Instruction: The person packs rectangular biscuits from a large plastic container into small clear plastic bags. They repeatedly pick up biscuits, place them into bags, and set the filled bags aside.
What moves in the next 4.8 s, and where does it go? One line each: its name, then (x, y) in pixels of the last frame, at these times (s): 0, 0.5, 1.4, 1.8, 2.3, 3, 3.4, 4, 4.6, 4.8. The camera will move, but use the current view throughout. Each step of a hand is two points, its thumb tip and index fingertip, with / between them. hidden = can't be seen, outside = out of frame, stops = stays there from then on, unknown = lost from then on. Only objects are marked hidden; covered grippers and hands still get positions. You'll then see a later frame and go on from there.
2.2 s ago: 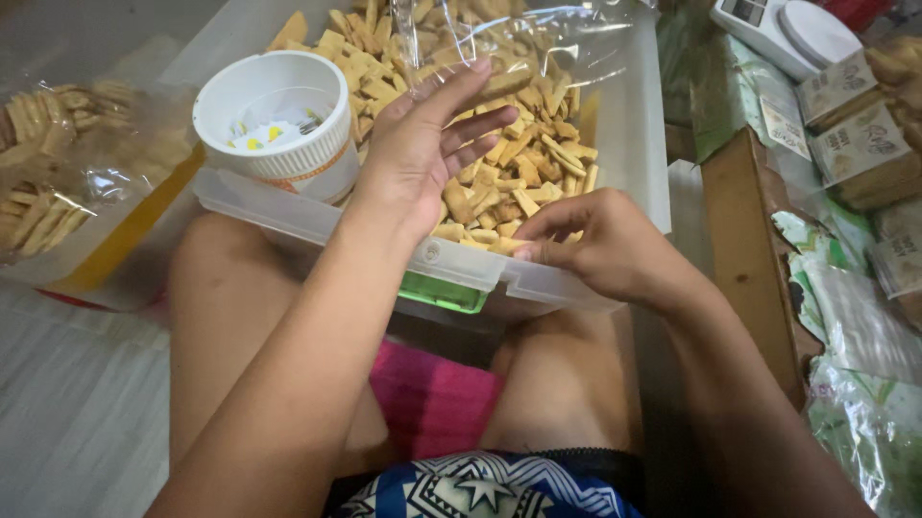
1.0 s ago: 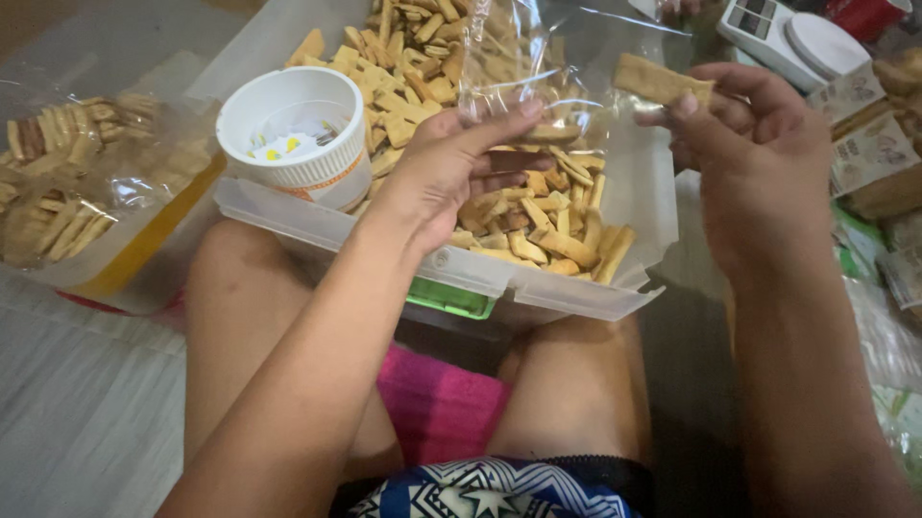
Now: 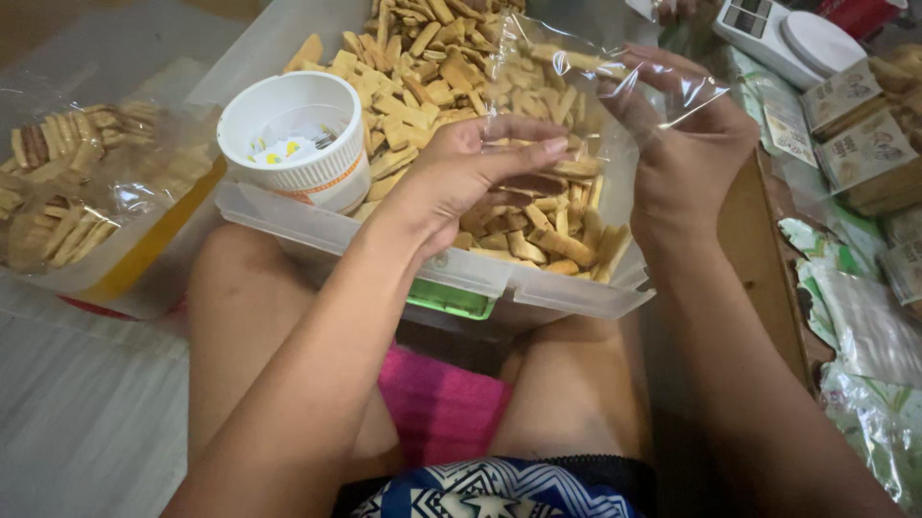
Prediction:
clear plastic bag with biscuits: (583, 108) (575, 159) (533, 136) (535, 138) (529, 124) (526, 124) (527, 123) (533, 128) (531, 145) (541, 148)
rectangular biscuit: (579, 62) (569, 112) (530, 95) (531, 93) (515, 79) (509, 77) (510, 75) (512, 78) (535, 99) (541, 103)
rectangular biscuit: hidden hidden hidden (552, 267) (526, 251) (521, 253) (571, 212) (683, 120) (584, 152) (553, 155)
left hand: (549, 153)/(556, 140) (555, 117)/(569, 133) (518, 92)/(529, 103) (520, 92)/(524, 108) (503, 91)/(508, 97) (490, 84)/(500, 95) (493, 85)/(499, 93) (496, 80)/(506, 92) (516, 99)/(526, 108) (522, 105)/(536, 112)
right hand: (608, 92)/(633, 61) (591, 146)/(618, 115) (540, 104)/(529, 103) (521, 136)/(505, 113) (549, 272)/(545, 252) (552, 272)/(546, 257) (545, 269)/(553, 270) (683, 146)/(679, 116) (614, 171)/(624, 132) (585, 181)/(592, 142)

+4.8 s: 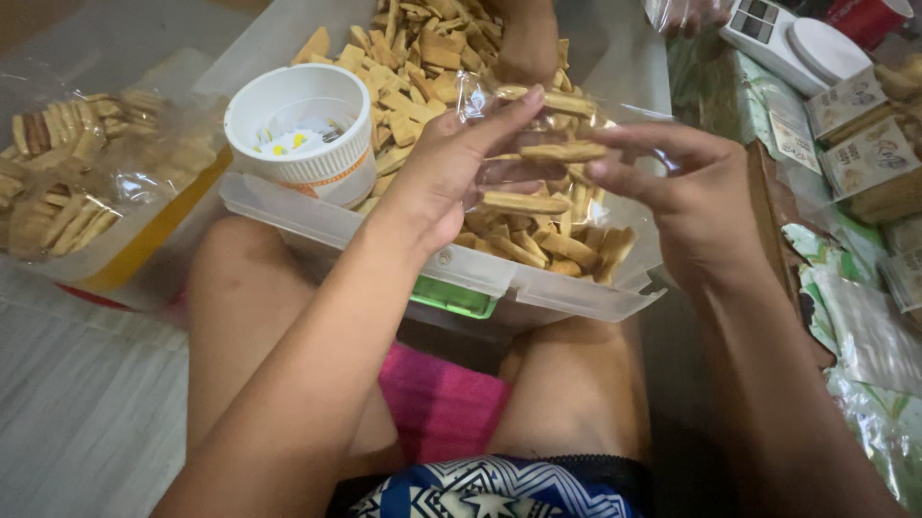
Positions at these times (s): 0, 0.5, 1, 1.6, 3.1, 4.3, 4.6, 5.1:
clear plastic bag with biscuits: (547, 144) (546, 153) (526, 121) (541, 129) (537, 129) (535, 136) (540, 139) (544, 153)
rectangular biscuit: (547, 99) (546, 104) (511, 73) (517, 80) (530, 79) (534, 86) (539, 89) (547, 105)
rectangular biscuit: (562, 151) (520, 191) (506, 161) (516, 166) (516, 171) (518, 174) (521, 176) (521, 189)
rectangular biscuit: hidden hidden hidden (693, 132) (696, 141) (679, 146) (660, 148) (529, 169)
left hand: (529, 100)/(542, 108) (531, 108)/(541, 109) (496, 79)/(507, 83) (502, 80)/(518, 84) (511, 72)/(525, 86) (518, 80)/(534, 91) (523, 81)/(537, 94) (530, 103)/(539, 110)
right hand: (591, 178)/(598, 139) (587, 203)/(576, 180) (551, 160)/(544, 154) (709, 153)/(722, 128) (739, 143)/(743, 136) (718, 140)/(720, 145) (699, 157)/(708, 154) (569, 198)/(581, 161)

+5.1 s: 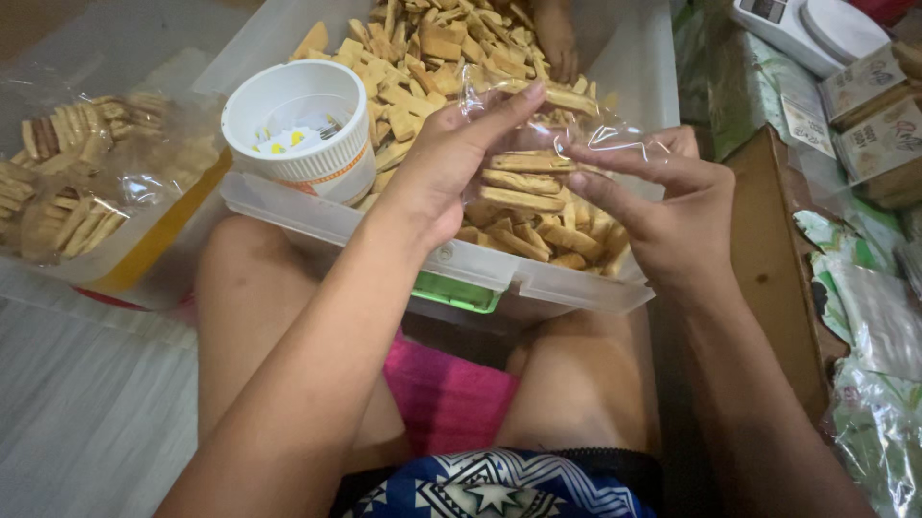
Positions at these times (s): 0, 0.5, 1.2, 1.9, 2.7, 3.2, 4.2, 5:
clear plastic bag with biscuits: (547, 144) (526, 118) (525, 118) (533, 135) (556, 149) (564, 146) (527, 117) (517, 104)
rectangular biscuit: (550, 95) (512, 66) (511, 67) (532, 84) (558, 101) (568, 93) (509, 64) (493, 51)
rectangular biscuit: (521, 181) (507, 156) (505, 157) (514, 171) (524, 185) (535, 180) (510, 153) (502, 144)
rectangular biscuit: (533, 161) (506, 139) (505, 140) (514, 153) (528, 167) (541, 161) (508, 136) (500, 127)
rectangular biscuit: hidden hidden (648, 132) (605, 141) (546, 144) (558, 113) (515, 84) (497, 70)
left hand: (532, 93)/(543, 101) (500, 74)/(511, 74) (496, 71)/(507, 69) (514, 81)/(529, 82) (544, 98)/(552, 109) (555, 117)/(556, 113) (504, 87)/(520, 87) (488, 73)/(501, 77)
right hand: (574, 190)/(585, 152) (612, 183)/(612, 166) (666, 152)/(675, 123) (637, 157)/(638, 130) (577, 170)/(604, 146) (595, 142)/(616, 127) (594, 175)/(592, 155) (582, 173)/(595, 164)

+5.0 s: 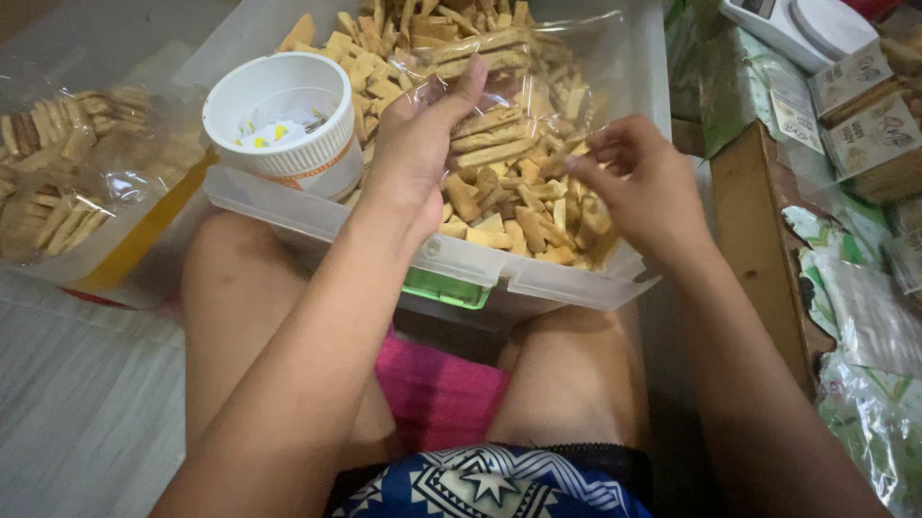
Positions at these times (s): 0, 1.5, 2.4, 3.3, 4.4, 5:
clear plastic bag with biscuits: (504, 98) (529, 121) (538, 130) (520, 112) (512, 108) (512, 110)
rectangular biscuit: (480, 43) (527, 65) (533, 76) (506, 58) stops
rectangular biscuit: (490, 138) (504, 160) (508, 171) (498, 153) stops
rectangular biscuit: (487, 121) (506, 141) (511, 154) (497, 135) stops
rectangular biscuit: (484, 63) (529, 83) (533, 97) (510, 76) stops
rectangular biscuit: (565, 158) (586, 109) (525, 135) (502, 117) stops
left hand: (474, 66)/(488, 70) (512, 84)/(528, 97) (521, 94)/(538, 95) (492, 79)/(511, 97) (483, 73)/(509, 88) (489, 77)/(509, 97)
right hand: (571, 168)/(585, 159) (618, 122)/(635, 105) (564, 156)/(574, 144) (558, 271)/(552, 239) (596, 168)/(599, 135) (544, 237)/(561, 217)

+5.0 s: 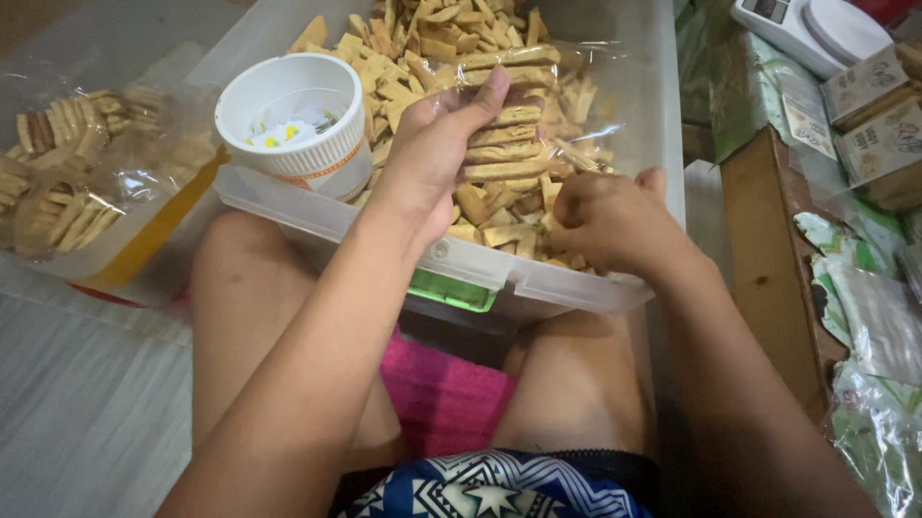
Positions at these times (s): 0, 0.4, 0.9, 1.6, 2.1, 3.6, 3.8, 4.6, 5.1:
clear plastic bag with biscuits: (521, 112) (524, 109) (522, 114) (526, 110) (533, 114) (547, 137) (543, 131) (536, 112) (534, 110)
rectangular biscuit: (510, 58) (504, 54) (507, 61) (507, 56) (520, 58) (550, 88) (543, 76) (517, 53) (514, 52)
rectangular biscuit: (503, 152) (499, 149) (501, 155) (503, 151) (507, 154) (520, 178) (521, 171) (516, 149) (513, 149)
rectangular biscuit: (501, 135) (498, 132) (501, 138) (499, 134) (505, 137) (522, 162) (524, 156) hidden hidden
rectangular biscuit: (516, 76) (511, 73) (513, 80) (513, 74) (522, 78) (550, 106) (543, 96) (522, 73) (520, 72)
rectangular biscuit: (510, 115) (506, 112) (508, 119) (508, 114) (514, 118) (529, 145) (537, 138) hidden hidden
rectangular biscuit: hidden hidden (588, 228) (672, 95) (598, 106) (554, 128) (557, 118) stops
rectangular biscuit: hidden hidden hidden hidden hidden hidden hidden (618, 249) (630, 218)
left hand: (499, 79)/(519, 99) (493, 77)/(518, 94) (495, 80)/(514, 99) (498, 76)/(526, 94) (503, 81)/(524, 97) (533, 102)/(550, 113) (526, 95)/(540, 109) (502, 81)/(518, 84) (504, 74)/(522, 82)
right hand: (551, 240)/(569, 220) (635, 136)/(643, 112) (602, 242)/(602, 209) (717, 124)/(709, 100) (638, 110)/(644, 100) (582, 144)/(595, 128) (592, 132)/(610, 114) (631, 175)/(636, 152) (598, 217)/(592, 196)

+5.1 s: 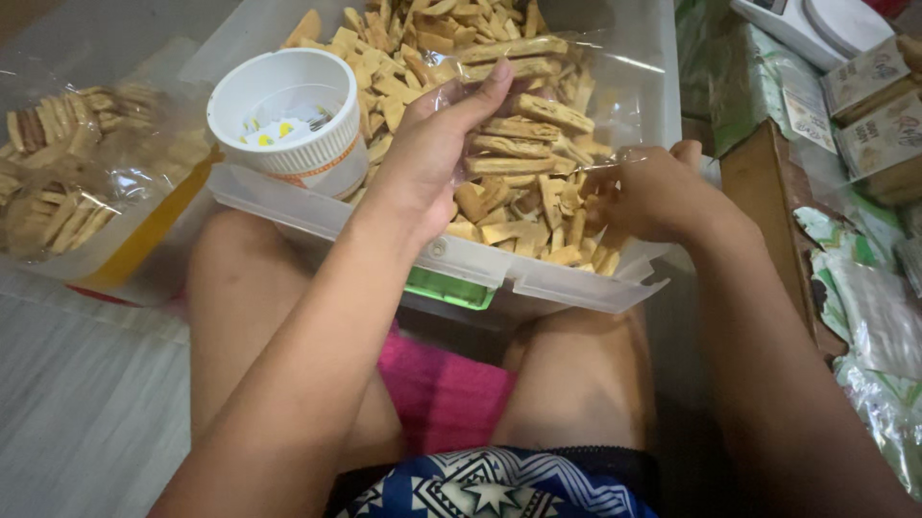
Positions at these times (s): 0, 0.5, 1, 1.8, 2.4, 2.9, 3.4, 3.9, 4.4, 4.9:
clear plastic bag with biscuits: (533, 108) (537, 108) (533, 105) (542, 126) (537, 120) (532, 110) (522, 105) (524, 109) (538, 128) (535, 128)
rectangular biscuit: (513, 49) (512, 52) (513, 50) (533, 73) (525, 66) (516, 57) (501, 50) (505, 52) (534, 76) (535, 73)
rectangular biscuit: (511, 147) (510, 148) (511, 146) (514, 167) (512, 161) (506, 154) (502, 148) (503, 149) (513, 170) (513, 170)
rectangular biscuit: (519, 69) (518, 72) (519, 69) (533, 91) (528, 86) (520, 75) (509, 69) (510, 71) (534, 93) (535, 92)
rectangular biscuit: (630, 216) (646, 176) (667, 122) (553, 130) (526, 125) (521, 116) (513, 108) (515, 110) (529, 135) (527, 135)
rectangular biscuit: hidden hidden hidden hidden hidden hidden hidden (707, 72) (598, 115) (566, 114)
left hand: (503, 71)/(520, 79) (502, 75)/(518, 85) (502, 73)/(521, 87) (519, 90)/(537, 96) (514, 90)/(525, 94) (504, 79)/(520, 94) (493, 73)/(515, 81) (494, 75)/(521, 83) (520, 94)/(537, 98) (519, 91)/(533, 101)
right hand: (598, 215)/(591, 193) (639, 144)/(637, 134) (689, 127)/(697, 107) (587, 154)/(592, 118) (650, 105)/(649, 79) (603, 210)/(587, 170) (621, 136)/(618, 116) (730, 88)/(730, 60) (619, 138)/(640, 102) (605, 143)/(628, 117)

